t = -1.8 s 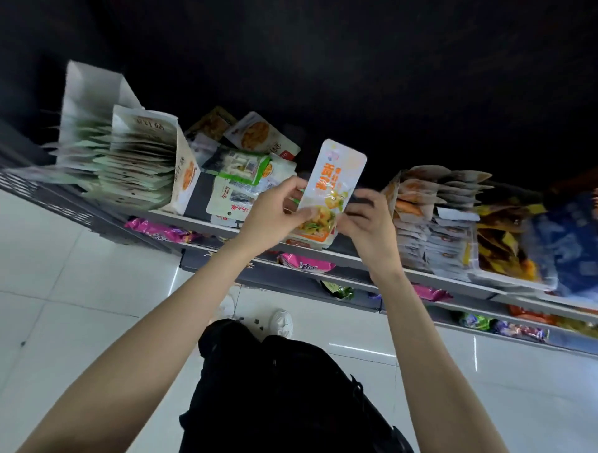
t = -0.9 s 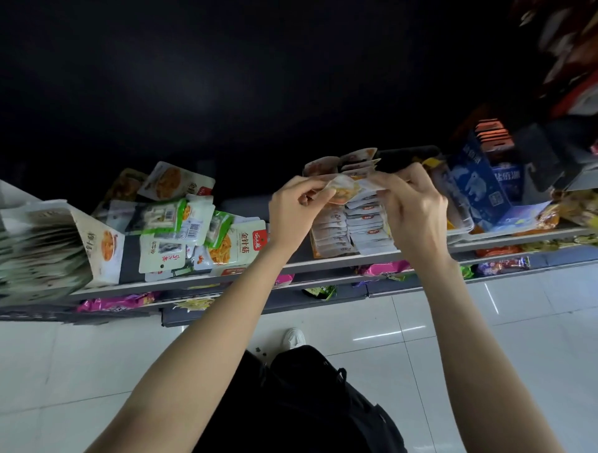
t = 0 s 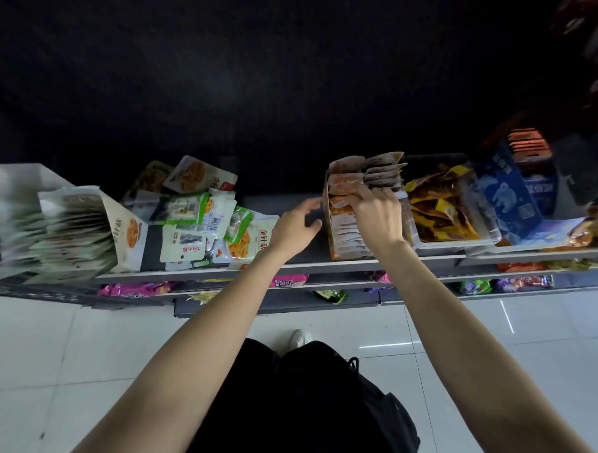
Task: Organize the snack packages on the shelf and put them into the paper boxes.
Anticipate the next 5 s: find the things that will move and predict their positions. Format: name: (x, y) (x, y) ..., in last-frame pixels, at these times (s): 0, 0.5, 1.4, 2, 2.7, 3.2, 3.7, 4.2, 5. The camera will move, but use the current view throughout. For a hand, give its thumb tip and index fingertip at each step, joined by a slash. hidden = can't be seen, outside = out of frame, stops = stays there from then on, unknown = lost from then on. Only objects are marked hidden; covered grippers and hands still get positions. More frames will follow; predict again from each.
pale green enoki mushroom packet: (252, 240) (253, 243) (229, 206) (287, 251) (77, 158) (90, 203) (95, 205) (91, 201) hidden
pale green enoki mushroom packet: (185, 245) (185, 245) (185, 245) (185, 245) (185, 245) (185, 245) (185, 245) (185, 245) (128, 201)
left hand: (320, 220)/(320, 198) (224, 241)/(213, 218) (183, 222)/(178, 213) (273, 246)/(273, 237) (63, 228)/(48, 182) (45, 231)/(60, 220) (20, 229)/(21, 218) (173, 259)/(159, 243) (75, 193)/(85, 179)
right hand: (368, 215)/(355, 211) (261, 254)/(254, 235) (246, 212)/(259, 196) (306, 242)/(291, 232) (61, 152)/(58, 143) (53, 192)/(34, 187) (52, 196)/(46, 188) (207, 250)/(208, 221) (145, 188)/(148, 181)

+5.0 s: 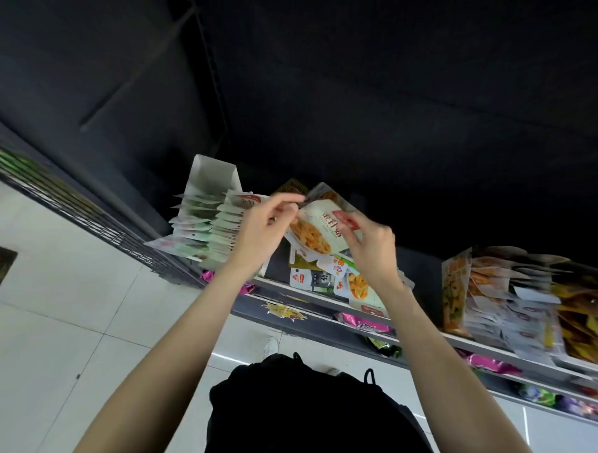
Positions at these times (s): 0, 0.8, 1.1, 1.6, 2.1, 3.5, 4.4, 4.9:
pale green enoki mushroom packet: (322, 227) (249, 200) (248, 206) hidden hidden hidden hidden hidden
pale green enoki mushroom packet: (353, 242) (353, 242) (353, 242) (353, 242) (338, 249) (246, 205) hidden hidden
green panda bamboo shoot packet: (358, 253) (358, 253) (358, 253) (358, 253) (355, 257) (329, 250) (343, 252) (344, 259)
left hand: (293, 211)/(304, 201) (234, 223)/(237, 218) (232, 214)/(237, 216) (320, 255)/(314, 245) (329, 256)/(335, 247) (226, 214)/(232, 214) (326, 265)/(318, 246) (328, 265)/(312, 244)
right hand: (340, 220)/(340, 213) (268, 193)/(252, 184) (256, 194)/(246, 195) (347, 258)/(348, 236) (392, 266)/(364, 245) (261, 210)/(261, 205) (357, 270)/(353, 249) (377, 271)/(358, 253)

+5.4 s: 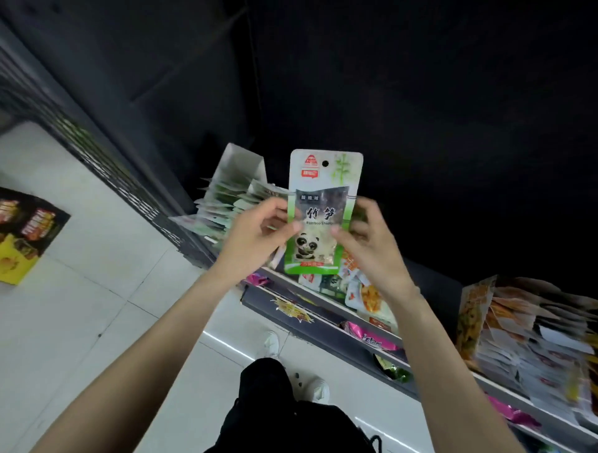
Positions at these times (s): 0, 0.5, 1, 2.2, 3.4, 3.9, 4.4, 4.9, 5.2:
green panda bamboo shoot packet: (320, 213) (226, 130) (220, 176) hidden hidden hidden hidden hidden hidden
green panda bamboo shoot packet: (332, 220) (332, 220) (332, 220) (323, 234) (346, 245) (295, 215) (251, 155) (244, 142) (228, 142)
left hand: (302, 227)/(303, 216) (207, 164)/(206, 151) (211, 205)/(218, 199) (308, 267)/(307, 248) (343, 246)/(320, 228) (282, 230)/(274, 226) (210, 180)/(211, 162) (215, 182)/(219, 179) (217, 194)/(215, 195)
right hand: (327, 226)/(339, 202) (271, 134)/(268, 126) (242, 174)/(238, 180) (324, 256)/(331, 239) (373, 257)/(372, 263) (305, 225)/(351, 167) (277, 131)/(268, 128) (266, 117)/(256, 113) (252, 132)/(247, 124)

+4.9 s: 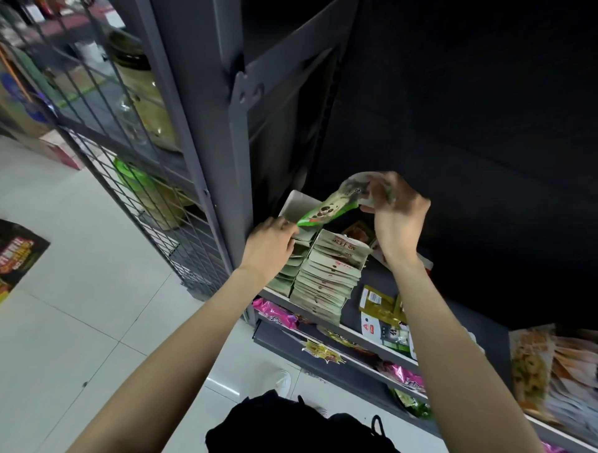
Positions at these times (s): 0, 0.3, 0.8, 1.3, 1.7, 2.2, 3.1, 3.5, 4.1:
green panda bamboo shoot packet: (340, 201) (315, 197) (300, 217) (303, 211) (303, 211) (303, 211) (303, 211) hidden hidden
gold and white konjac packet: (380, 305) (380, 305) (380, 305) (380, 305) (380, 305) (386, 303) (419, 333) (459, 358) outside
left hand: (291, 235)/(293, 230) (290, 246)/(289, 247) (278, 258)/(290, 251) (334, 251)/(325, 248) (390, 336)/(390, 320) (376, 324)/(378, 294) (408, 328)/(407, 325) (450, 360)/(452, 342) outside
right hand: (378, 182)/(365, 177) (352, 193)/(344, 184) (311, 220)/(302, 214) (378, 270)/(367, 257) (419, 334)/(417, 316) (416, 348)/(415, 323) (450, 335)/(448, 328) (487, 365)/(492, 349) outside

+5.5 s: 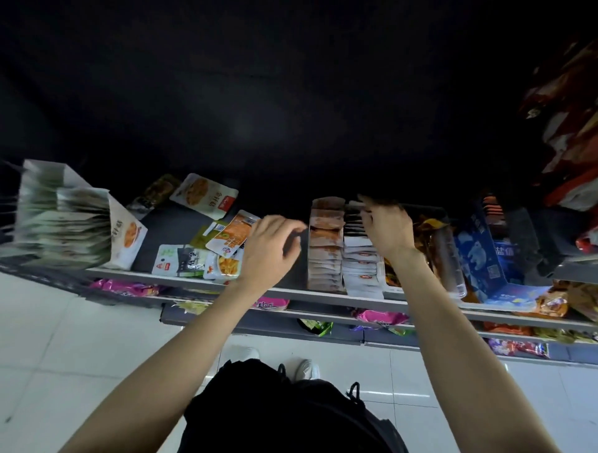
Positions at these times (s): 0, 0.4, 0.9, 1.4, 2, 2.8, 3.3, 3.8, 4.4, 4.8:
gold and white konjac packet: (211, 234) (211, 234) (211, 234) (171, 222) (297, 247) (363, 213) (360, 216) hidden hidden hidden
white and orange snack packet: (234, 234) (234, 234) (234, 234) (234, 234) (234, 234) (234, 234) (234, 234) (234, 234) (246, 242) (227, 249)
left hand: (297, 237)/(301, 225) (187, 258)/(180, 247) (195, 236)/(195, 237) (132, 218)/(130, 206) (272, 232)/(267, 227) (345, 219)/(358, 190) (344, 226)/(357, 191) (202, 263)/(195, 249) (233, 256)/(224, 250) (199, 230)/(201, 224)
right hand: (370, 209)/(362, 195) (239, 270)/(234, 249) (224, 267)/(231, 242) (185, 260)/(185, 223) (310, 254)/(309, 249) (382, 229)/(366, 220) (377, 241)/(366, 232) (246, 267)/(239, 249) (232, 272)/(235, 252) (239, 238)/(237, 234)

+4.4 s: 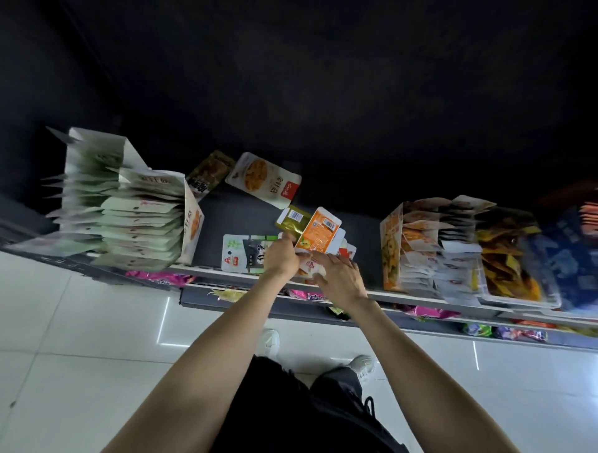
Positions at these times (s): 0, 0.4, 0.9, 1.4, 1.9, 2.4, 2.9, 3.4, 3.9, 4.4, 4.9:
white and orange snack packet: (318, 237) (315, 248) (425, 246) (421, 232) (417, 227) (430, 222) (427, 220) (427, 220) (427, 220) hidden hidden
gold and white konjac packet: (296, 222) (296, 222) (296, 222) (296, 222) (296, 222) (296, 222) (309, 228) (345, 247) (463, 289) (595, 262) (591, 229)
left hand: (310, 253)/(296, 245) (304, 231)/(301, 222) (411, 236)/(410, 230) (417, 233)/(411, 229) (408, 233)/(408, 228) (375, 231)/(369, 227) (301, 261)/(290, 251) (336, 258)/(327, 235) (453, 291)/(447, 283) (455, 256)/(451, 242) (460, 248)/(466, 227)
right hand: (314, 272)/(313, 249) (339, 239)/(334, 234) (467, 255)/(455, 238) (468, 247)/(443, 222) (447, 253)/(425, 239) (437, 246)/(421, 238) (321, 256)/(323, 229) (363, 236)/(365, 231) (471, 285)/(472, 277) outside outside

